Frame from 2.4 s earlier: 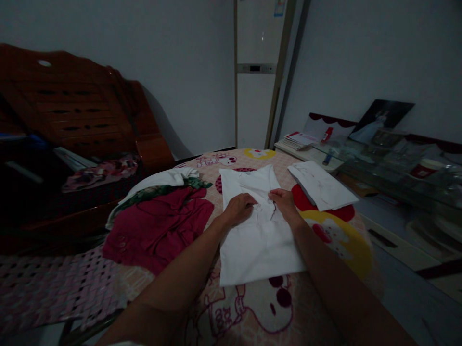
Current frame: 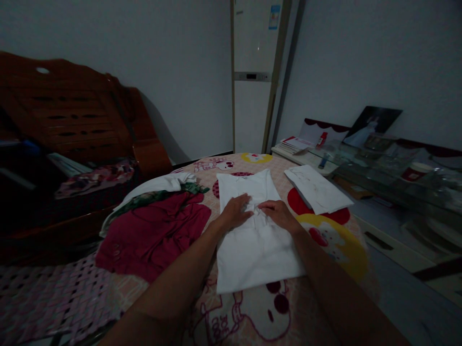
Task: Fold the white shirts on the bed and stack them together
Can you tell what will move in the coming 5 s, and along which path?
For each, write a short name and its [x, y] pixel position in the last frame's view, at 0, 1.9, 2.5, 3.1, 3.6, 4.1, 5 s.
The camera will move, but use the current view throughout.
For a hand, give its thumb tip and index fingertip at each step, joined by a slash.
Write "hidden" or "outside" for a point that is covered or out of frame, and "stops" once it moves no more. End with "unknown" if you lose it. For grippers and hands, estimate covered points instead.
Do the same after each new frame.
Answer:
left hand: [250, 213]/[250, 198] [233, 186]/[236, 184] [233, 186]/[236, 184] [233, 185]/[236, 183] [224, 185]/[224, 181] [219, 188]/[222, 182] [218, 188]/[222, 180]
right hand: [263, 208]/[256, 208] [267, 172]/[266, 169] [269, 171]/[265, 168] [264, 174]/[263, 176] [267, 173]/[269, 174] [268, 174]/[267, 172] [241, 177]/[238, 178]

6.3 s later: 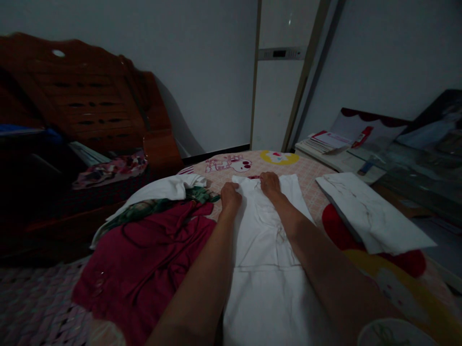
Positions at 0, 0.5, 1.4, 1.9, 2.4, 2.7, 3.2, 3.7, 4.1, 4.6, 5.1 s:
white T-shirt: [268, 251] [268, 250] [274, 252] [280, 260] [281, 256] [284, 257] [284, 263] [287, 257] [275, 223] [270, 216] [267, 214]
left hand: [233, 195]/[238, 186] [245, 195]/[248, 185] [253, 195]/[253, 185] [264, 184]/[268, 183] [267, 277]/[267, 261] [267, 278]/[269, 265] [263, 279]/[269, 270] [259, 234]/[267, 228] [246, 188]/[251, 184] [247, 174]/[251, 172] [255, 191]/[257, 181]
right hand: [263, 179]/[259, 180] [260, 180]/[254, 180] [266, 186]/[259, 186] [310, 258]/[303, 255] [302, 276]/[299, 262] [303, 279]/[303, 264] [307, 281]/[313, 279] [323, 236]/[308, 228] [289, 188]/[282, 183] [282, 174]/[276, 173] [277, 188]/[274, 181]

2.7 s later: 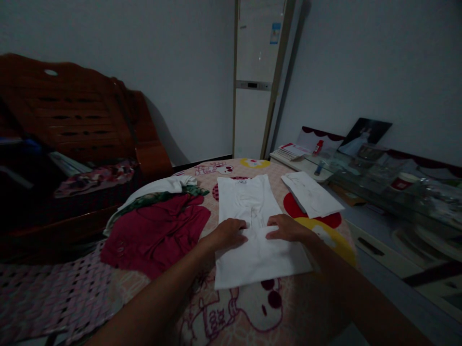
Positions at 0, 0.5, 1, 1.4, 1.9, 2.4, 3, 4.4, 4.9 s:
white T-shirt: [256, 227] [255, 229] [255, 221] [250, 208] [248, 206] [245, 205] [247, 200] stops
left hand: [243, 239]/[245, 233] [241, 239]/[245, 235] [236, 207]/[242, 205] [228, 184]/[232, 182] [229, 175]/[232, 174] [236, 188]/[237, 180] [223, 203]/[220, 192] [227, 221]/[230, 204] [226, 218]/[227, 209]
right hand: [268, 237]/[269, 230] [269, 238]/[274, 237] [275, 205]/[268, 203] [259, 181]/[254, 179] [255, 174]/[251, 174] [252, 185]/[250, 181] [270, 202]/[268, 198] [281, 212]/[281, 206] [281, 211]/[280, 206]

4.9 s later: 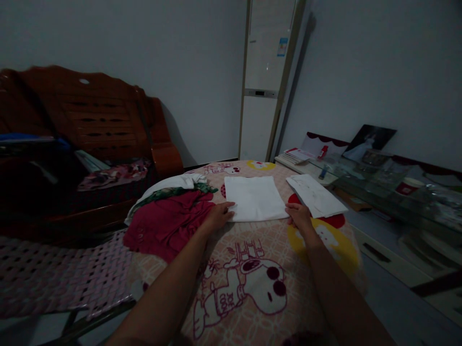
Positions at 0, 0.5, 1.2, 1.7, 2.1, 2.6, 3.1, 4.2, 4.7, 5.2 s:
white T-shirt: [255, 198] [255, 199] [254, 197] [254, 197] [254, 197] [254, 199] [255, 199] [256, 211] stops
left hand: [234, 213]/[235, 205] [231, 216]/[232, 209] [244, 210]/[243, 195] [254, 226]/[255, 209] [249, 218]/[250, 206] [229, 212]/[227, 207] [232, 213]/[228, 215] [231, 206]/[231, 196] [250, 211]/[251, 200] [235, 192]/[228, 184]
right hand: [285, 209]/[285, 205] [287, 211]/[285, 208] [279, 205]/[278, 200] [263, 219]/[264, 206] [272, 213]/[270, 208] [285, 211]/[287, 208] [285, 209]/[286, 210] [286, 205]/[283, 204] [263, 213]/[263, 203] [271, 200]/[272, 193]

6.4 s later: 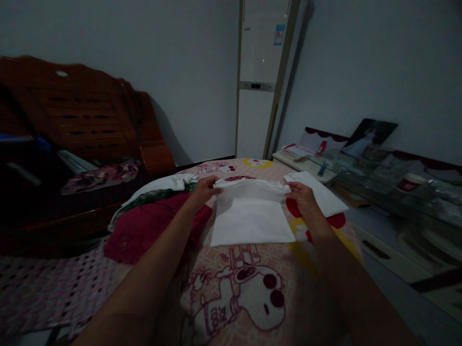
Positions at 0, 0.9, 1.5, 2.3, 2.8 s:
white T-shirt: [251, 210] [252, 223] stops
left hand: [223, 192]/[221, 187] [211, 223]/[218, 225] [247, 217]/[254, 208] [248, 234]/[255, 217] [254, 238]/[259, 216]
right hand: [285, 195]/[286, 186] [290, 220]/[286, 220] [264, 214]/[257, 207] [269, 219]/[267, 223] [272, 212]/[265, 202]

